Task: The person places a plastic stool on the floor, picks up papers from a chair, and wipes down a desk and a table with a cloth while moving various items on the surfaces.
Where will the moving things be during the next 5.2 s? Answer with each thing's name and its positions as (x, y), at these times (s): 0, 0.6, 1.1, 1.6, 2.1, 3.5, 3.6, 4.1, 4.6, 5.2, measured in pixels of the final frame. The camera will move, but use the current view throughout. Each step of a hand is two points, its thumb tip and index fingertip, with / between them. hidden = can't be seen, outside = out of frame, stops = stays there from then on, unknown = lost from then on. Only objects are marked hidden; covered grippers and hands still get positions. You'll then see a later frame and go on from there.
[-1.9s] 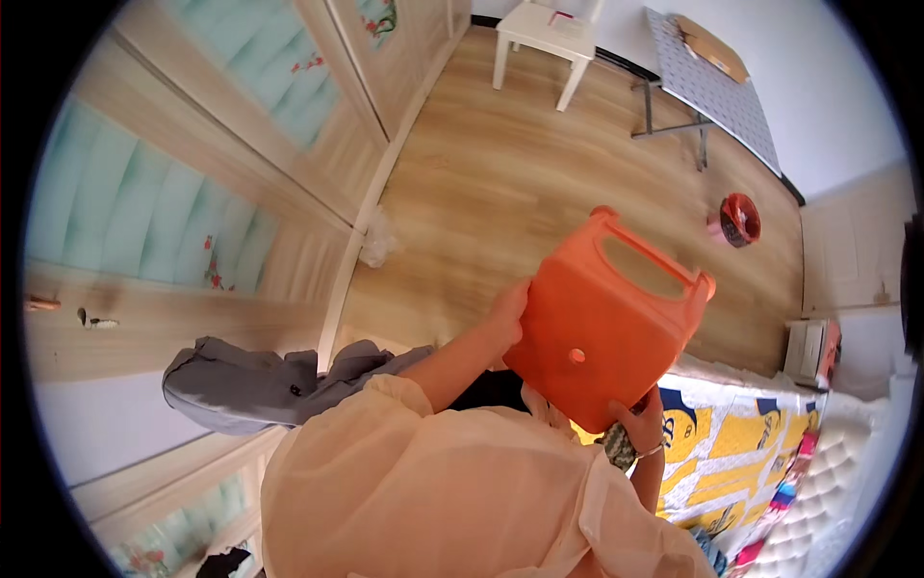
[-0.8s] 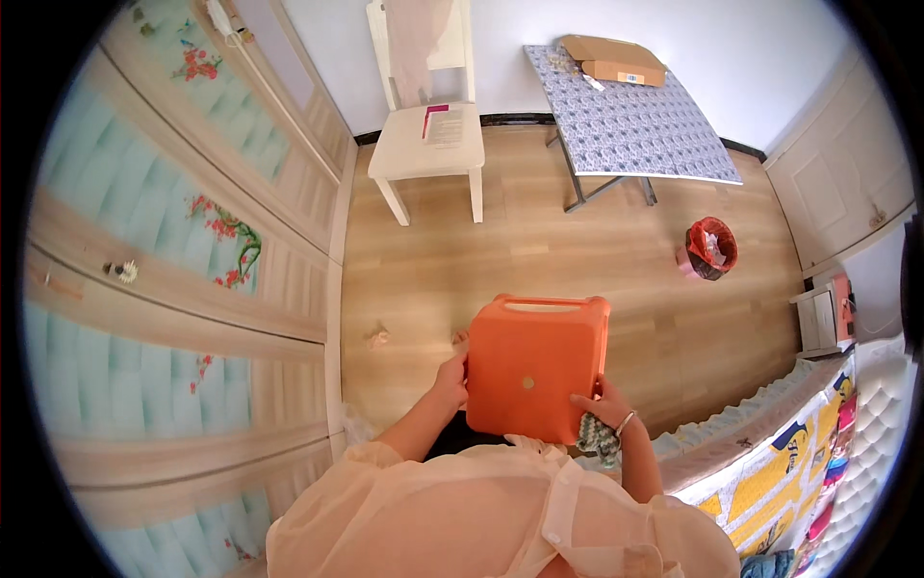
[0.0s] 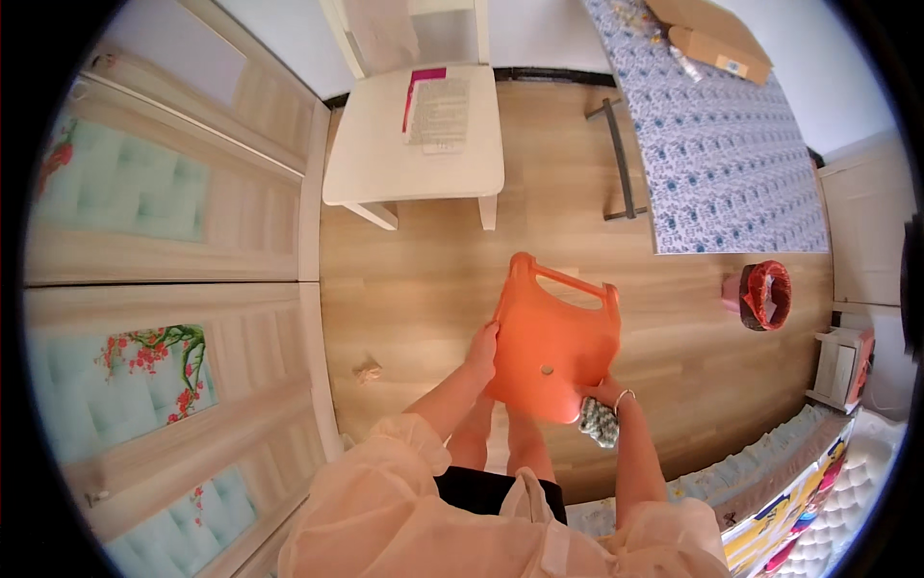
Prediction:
orange plastic stool: (554, 344) (564, 315) (571, 301) (567, 296) (567, 296) (567, 296) (567, 296) (567, 296) hidden hidden
green and white striped cloth: (598, 422) (595, 356) (597, 354) (557, 396) (496, 266) (423, 145) (422, 158) (531, 443) (433, 574) outside
papers and magenta booklet: (436, 110) (436, 110) (436, 110) (436, 110) (436, 110) (455, 116) (470, 121) (630, 225) (652, 469) outside
left hand: (500, 327)/(509, 328) (528, 282)/(532, 284) (545, 278)/(542, 275) (433, 358)/(434, 361) (379, 228)/(380, 232) (401, 75)/(425, 80) (412, 72)/(436, 78) (606, 226)/(641, 214) (632, 560)/(653, 543) outside
right hand: (576, 391)/(585, 371) (581, 323)/(589, 325) (588, 321)/(600, 320) (535, 358)/(542, 357) (474, 223)/(482, 230) (419, 99)/(428, 110) (428, 102)/(437, 112) (591, 338)/(603, 309) outside/(564, 549) outside

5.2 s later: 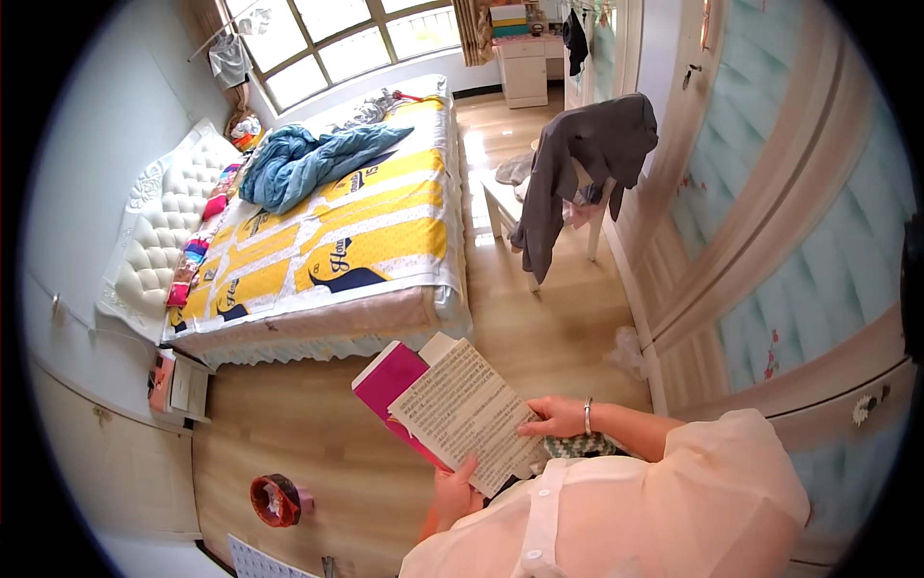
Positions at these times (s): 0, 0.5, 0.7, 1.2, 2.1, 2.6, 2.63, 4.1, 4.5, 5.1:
green and white striped cloth: (580, 447) (510, 303) (493, 254) (506, 169) (497, 103) (487, 86) (486, 86) (481, 51) (495, 41) (518, 33)
papers and magenta booklet: (450, 412) (420, 290) (425, 241) (457, 168) (507, 107) (496, 91) (495, 90) (474, 62) (485, 50) (503, 38)
left hand: (475, 456)/(465, 436) (420, 293)/(415, 280) (414, 239)/(413, 230) (449, 152)/(451, 151) (483, 83)/(489, 86) (471, 70)/(477, 72) (470, 69)/(476, 71) (464, 46)/(468, 48) (478, 37)/(480, 38) (500, 25)/(501, 26)
right hand: (520, 433)/(514, 425) (463, 286)/(466, 284) (454, 236)/(459, 240) (481, 155)/(487, 161) (499, 96)/(507, 101) (488, 81)/(496, 84) (488, 81)/(495, 83) (477, 50)/(482, 54) (490, 38)/(494, 42) (512, 31)/(515, 34)

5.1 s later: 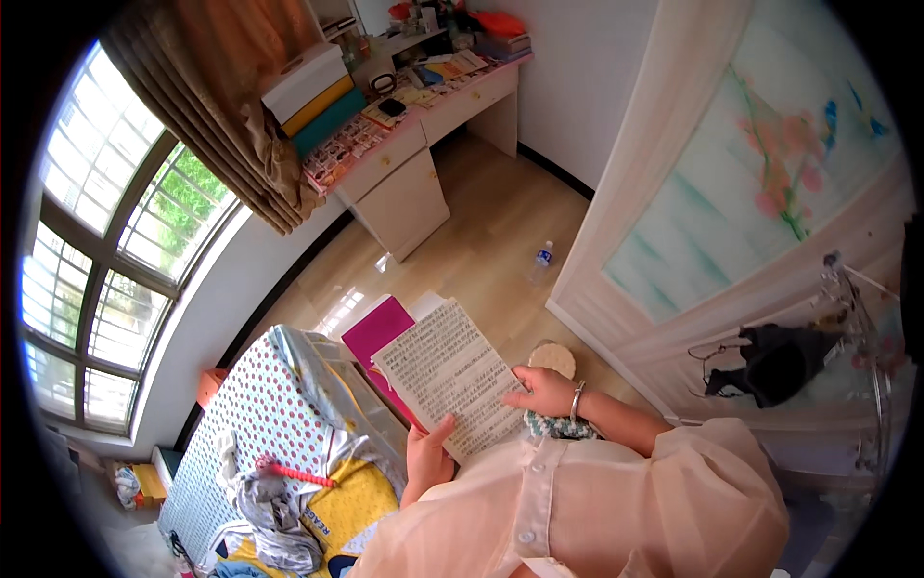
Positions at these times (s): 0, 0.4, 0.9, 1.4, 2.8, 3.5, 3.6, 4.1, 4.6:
green and white striped cloth: (559, 426) (482, 289) (481, 187) (513, 114) (474, 98) (494, 105) (491, 110) (490, 101) (515, 102)
papers and magenta booklet: (439, 374) (386, 231) (424, 141) (473, 84) (416, 83) (428, 83) (436, 86) (453, 89) (470, 89)
wide wooden drawer with white front: (469, 104) (469, 104) (469, 104) hidden hidden hidden hidden hidden (506, 101)
left hand: (450, 418)/(444, 399) (388, 260)/(387, 249) (411, 149)/(416, 148) (450, 88)/(444, 90) (398, 79)/(404, 83) (410, 90)/(414, 84) (415, 92)/(422, 86) (439, 87)/(437, 90) (459, 86)/(460, 89)
right hand: (508, 400)/(511, 386) (437, 259)/(447, 256) (455, 165)/(459, 170) (490, 104)/(488, 106) (448, 100)/(452, 106) (481, 92)/(484, 96) (482, 95)/(488, 97) (485, 86)/(488, 89) (508, 91)/(513, 96)

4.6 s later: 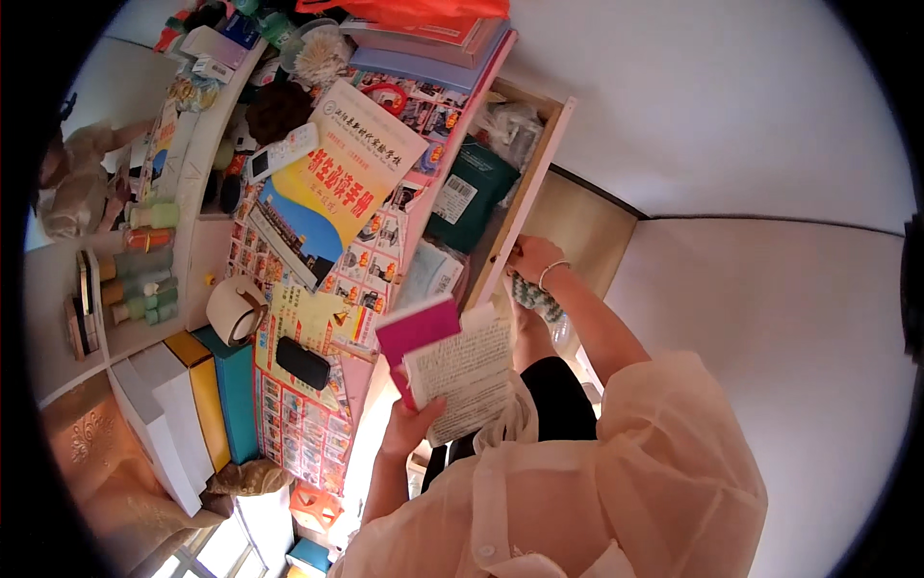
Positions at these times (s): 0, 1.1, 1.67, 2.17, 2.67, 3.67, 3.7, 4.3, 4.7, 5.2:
green and white striped cloth: (536, 298) (519, 301) (470, 276) (516, 463) (526, 481) (532, 484) (534, 484) (573, 476) (572, 472) (572, 481)
papers and magenta booklet: (453, 368) (450, 399) (419, 422) (405, 453) (428, 459) (458, 421) (461, 416) (500, 412) (503, 413) (503, 420)
wide wooden drawer with white front: (484, 202) (473, 239) hidden hidden hidden hidden hidden hidden hidden hidden
left hand: (440, 404)/(437, 385) (444, 422)/(448, 401) (410, 446)/(411, 430) (398, 470)/(403, 456) (406, 475)/(407, 463) (392, 430)/(394, 424) (397, 431)/(399, 424) (459, 460)/(462, 453) (459, 453)/(462, 445) (451, 468)/(457, 463)
right hand: (509, 257)/(515, 246) (489, 257)/(495, 249) (438, 240)/(438, 223) (465, 451)/(462, 446) (481, 467)/(475, 461) (497, 457)/(490, 451) (500, 456)/(495, 449) (535, 442)/(527, 431) (535, 444)/(527, 432) (536, 453)/(528, 436)

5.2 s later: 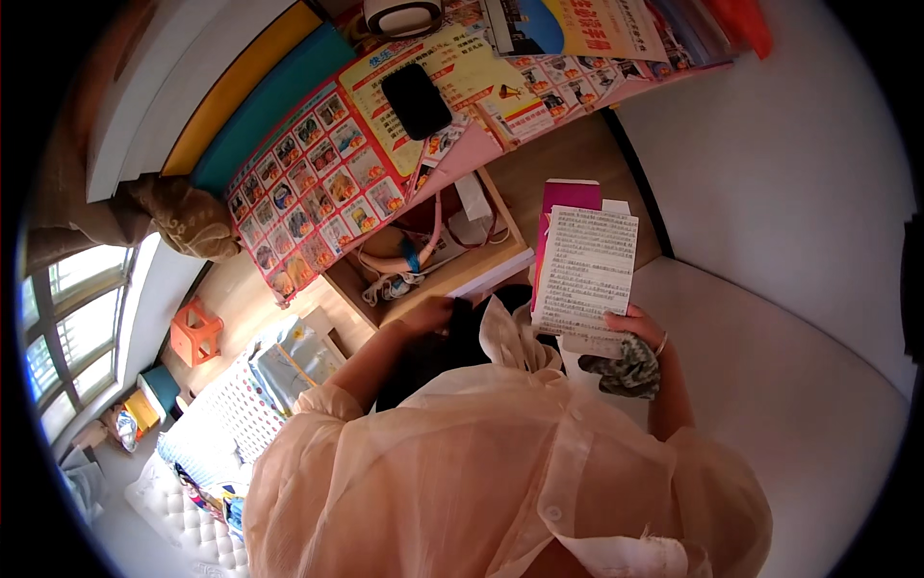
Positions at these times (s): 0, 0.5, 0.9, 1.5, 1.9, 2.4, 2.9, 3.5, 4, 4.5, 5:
green and white striped cloth: (625, 370) (628, 381) (623, 389) (634, 361) (573, 299) (492, 271) (478, 265) (490, 277) (498, 253) (541, 312) (516, 324)
papers and magenta booklet: (586, 267) (591, 282) (578, 300) (541, 309) (485, 292) (453, 265) (450, 259) (458, 238) (443, 238) (430, 242) (430, 242)
left hand: (456, 314)/(459, 314) (437, 222)/(444, 223) (405, 218)/(426, 206) (386, 214)/(411, 196) (383, 208)/(415, 188) (381, 208)/(407, 191) (391, 216)/(423, 203) (431, 202)/(435, 198) (426, 217)/(419, 199) (449, 310)/(451, 329) (433, 324)/(436, 324)
right hand: (608, 318)/(595, 302) (615, 331)/(600, 316) (604, 343)/(591, 331) (594, 333)/(575, 333) (528, 289)/(515, 295) (459, 247)/(465, 242) (470, 213)/(476, 204) (477, 230)/(479, 230) (468, 211)/(473, 184) (505, 292)/(507, 299) (489, 290)/(487, 281)

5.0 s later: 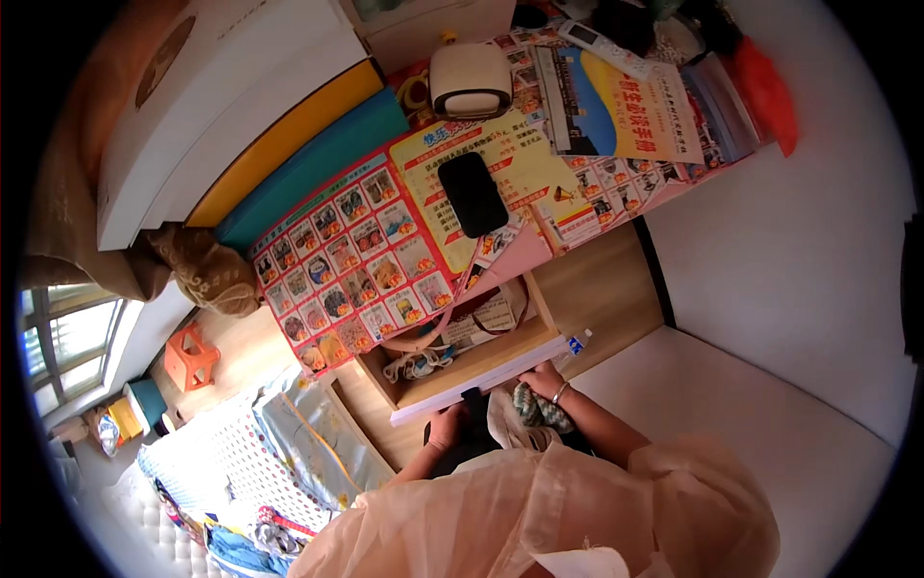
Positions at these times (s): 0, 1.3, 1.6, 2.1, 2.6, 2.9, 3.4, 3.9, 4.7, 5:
green and white striped cloth: (540, 409) (531, 383) (379, 316) (324, 257) (299, 384) (268, 345) (337, 397) (350, 365) (527, 202) (501, 161)
black phone: (472, 194) (472, 194) (472, 194) (472, 194) (472, 194) (472, 194) (472, 194) (472, 194) (478, 191) (344, 271)
left hand: (461, 406)/(464, 406) (418, 378)/(423, 370) (411, 397)/(415, 387) (425, 417)/(424, 411) (417, 458)/(416, 452) (399, 466)/(398, 459) (386, 458)/(384, 451) (379, 402)/(380, 393) (489, 203)/(452, 190) (328, 265)/(325, 261)
right hand: (516, 376)/(514, 366) (471, 342)/(486, 351) (332, 287)/(354, 276) (333, 275)/(319, 260) (298, 357)/(284, 354) (277, 342)/(271, 338) (350, 398)/(335, 401) (383, 376)/(352, 371) (530, 199)/(536, 172) (499, 190)/(503, 162)

